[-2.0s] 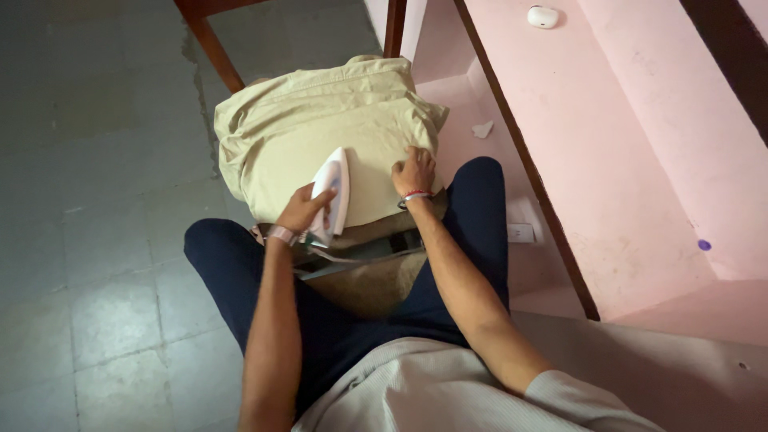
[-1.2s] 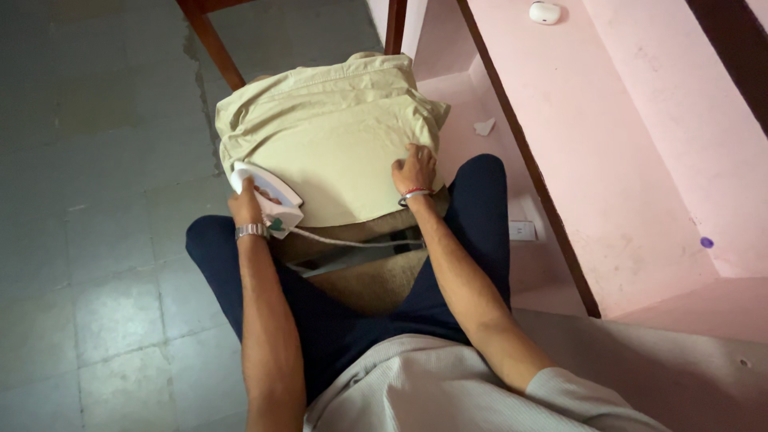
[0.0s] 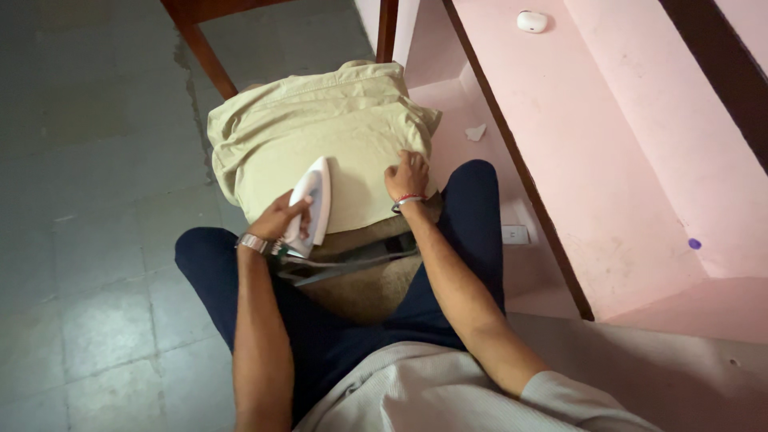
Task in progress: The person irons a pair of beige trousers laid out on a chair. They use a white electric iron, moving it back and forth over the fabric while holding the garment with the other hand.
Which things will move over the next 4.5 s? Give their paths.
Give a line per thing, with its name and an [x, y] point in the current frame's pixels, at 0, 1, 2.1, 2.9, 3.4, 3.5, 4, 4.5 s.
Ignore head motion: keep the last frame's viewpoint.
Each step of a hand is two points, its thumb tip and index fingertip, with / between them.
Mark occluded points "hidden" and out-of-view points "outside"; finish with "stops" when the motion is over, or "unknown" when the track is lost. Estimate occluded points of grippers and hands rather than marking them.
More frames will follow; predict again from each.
white and blue electric iron: [308, 209] [299, 216] [265, 205] [280, 206] [306, 209] [303, 205] [310, 211] [310, 202]
left hand: [306, 197]/[308, 199] [291, 203]/[285, 204] [247, 181]/[247, 188] [272, 188]/[272, 192] [308, 199]/[306, 201] [304, 195]/[301, 199] [311, 208]/[310, 204] [311, 188]/[312, 196]

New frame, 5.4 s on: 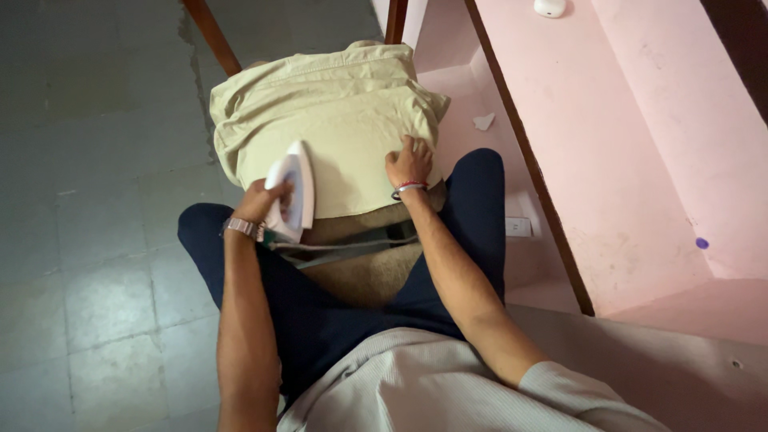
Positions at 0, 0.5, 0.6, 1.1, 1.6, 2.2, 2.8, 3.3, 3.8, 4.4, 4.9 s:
white and blue electric iron: [290, 194] [329, 179] [336, 174] [337, 156] [310, 157] [269, 180] [331, 199] [330, 179] [288, 173] [268, 188] [334, 181]
left hand: [287, 183]/[286, 193] [334, 170]/[333, 181] [343, 165]/[341, 176] [340, 138]/[343, 151] [305, 135]/[308, 146] [255, 156]/[260, 165] [340, 192]/[334, 202] [336, 164]/[329, 177] [285, 152]/[266, 163] [259, 170]/[244, 180] [312, 161]/[317, 164]
right hand: [393, 153]/[405, 135] [393, 153]/[405, 135] [393, 153]/[404, 135] [391, 153]/[402, 135] [390, 153]/[401, 135] [391, 153]/[402, 134] [392, 153]/[403, 134] [391, 154]/[402, 135] [392, 154]/[402, 136] [392, 154]/[402, 136] [335, 163]/[346, 146]

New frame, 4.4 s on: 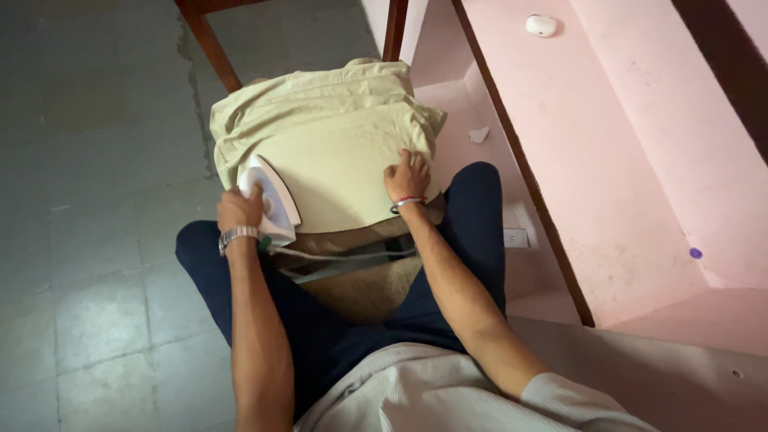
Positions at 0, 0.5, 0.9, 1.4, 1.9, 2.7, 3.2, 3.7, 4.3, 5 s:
white and blue electric iron: [269, 200] [334, 194] [338, 202] [385, 187] [345, 209] [398, 178] [354, 207] [375, 187] [402, 152] [311, 161]
left hand: [261, 183]/[245, 192] [313, 174]/[317, 177] [301, 198]/[292, 185] [298, 206]/[291, 182] [295, 207]/[288, 181] [310, 218]/[291, 182] stops
right hand: [392, 167]/[401, 150] [337, 177]/[348, 160] [329, 205]/[338, 180] [381, 177]/[390, 157] [344, 212]/[348, 186] [396, 172]/[404, 149] [352, 214]/[356, 184] [370, 186]/[383, 165] [395, 158]/[397, 135] [306, 168]/[309, 148]

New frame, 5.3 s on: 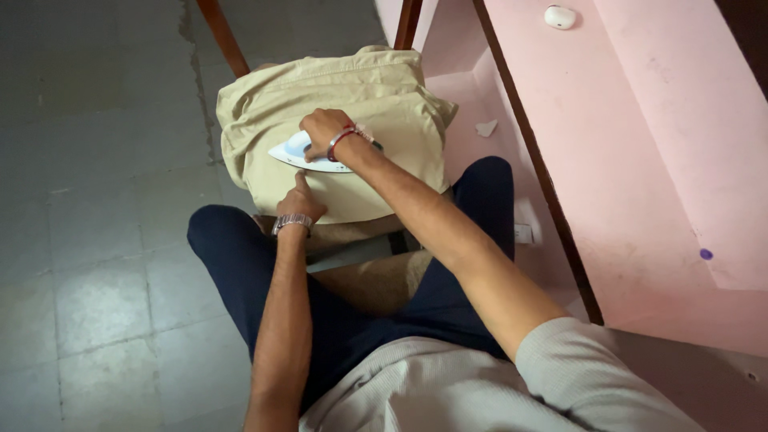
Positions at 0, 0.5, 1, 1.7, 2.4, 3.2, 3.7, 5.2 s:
white and blue electric iron: [316, 152] [367, 142] [410, 137] [366, 152] [305, 169] [368, 146] [426, 141] [319, 150]
left hand: [322, 208]/[300, 172] [323, 208]/[301, 176] [326, 208]/[300, 176] [325, 209]/[286, 175] [321, 202]/[286, 190] stops
right hand: [310, 161]/[313, 139] [365, 148]/[369, 129] [404, 142]/[412, 124] [364, 157]/[368, 140] [297, 175]/[299, 159] [357, 147]/[371, 129] [412, 133]/[437, 120] [307, 156]/[317, 135]

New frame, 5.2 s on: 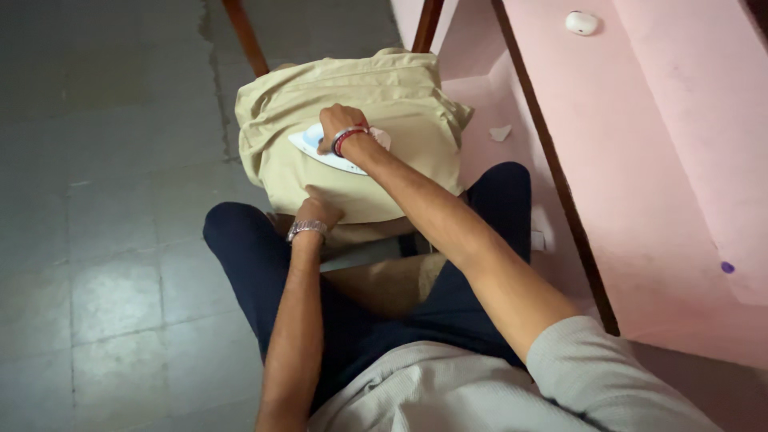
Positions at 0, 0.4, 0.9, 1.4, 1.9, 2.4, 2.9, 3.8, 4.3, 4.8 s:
white and blue electric iron: [334, 148] [321, 151] [321, 151] [381, 135] [425, 136] [444, 157] [429, 187] [448, 154] [408, 194] [397, 184]
left hand: [339, 211]/[301, 186] [332, 210]/[311, 180] [335, 212]/[324, 189] stops
right hand: [322, 153]/[333, 132] [313, 158]/[317, 137] [313, 157]/[321, 137] [374, 141]/[389, 120] [415, 132]/[439, 116] [433, 147]/[457, 136] [419, 179]/[439, 166] [434, 144]/[455, 130] [407, 197]/[419, 176] [390, 185]/[407, 169]

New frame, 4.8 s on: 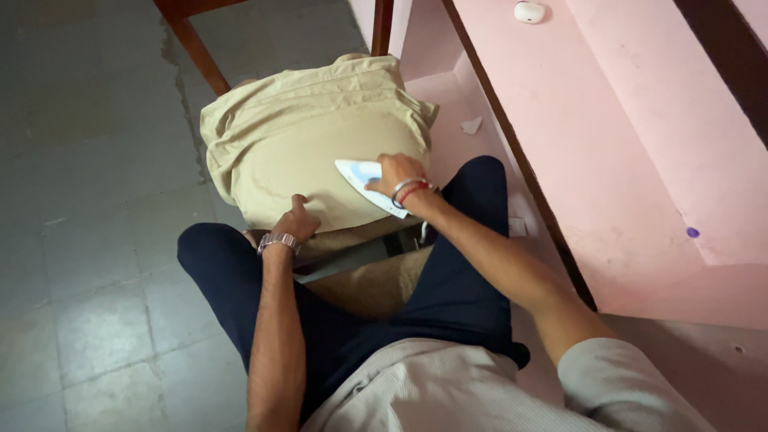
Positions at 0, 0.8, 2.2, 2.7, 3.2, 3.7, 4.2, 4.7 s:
white and blue electric iron: [373, 186] [421, 146] [335, 179] [326, 206] [347, 181] [348, 160] [285, 190] [265, 213]
left hand: [311, 219]/[303, 201] [312, 221]/[302, 202] [293, 207]/[283, 206] [299, 185]/[295, 201] [358, 173]/[338, 169] [342, 148]/[341, 124] [274, 177]/[264, 153] [250, 203]/[235, 182]
right hand: [366, 187]/[381, 170] [408, 132]/[431, 118] [329, 183]/[341, 164] [319, 205]/[328, 199] [370, 171]/[375, 167] [371, 166]/[382, 143] stops

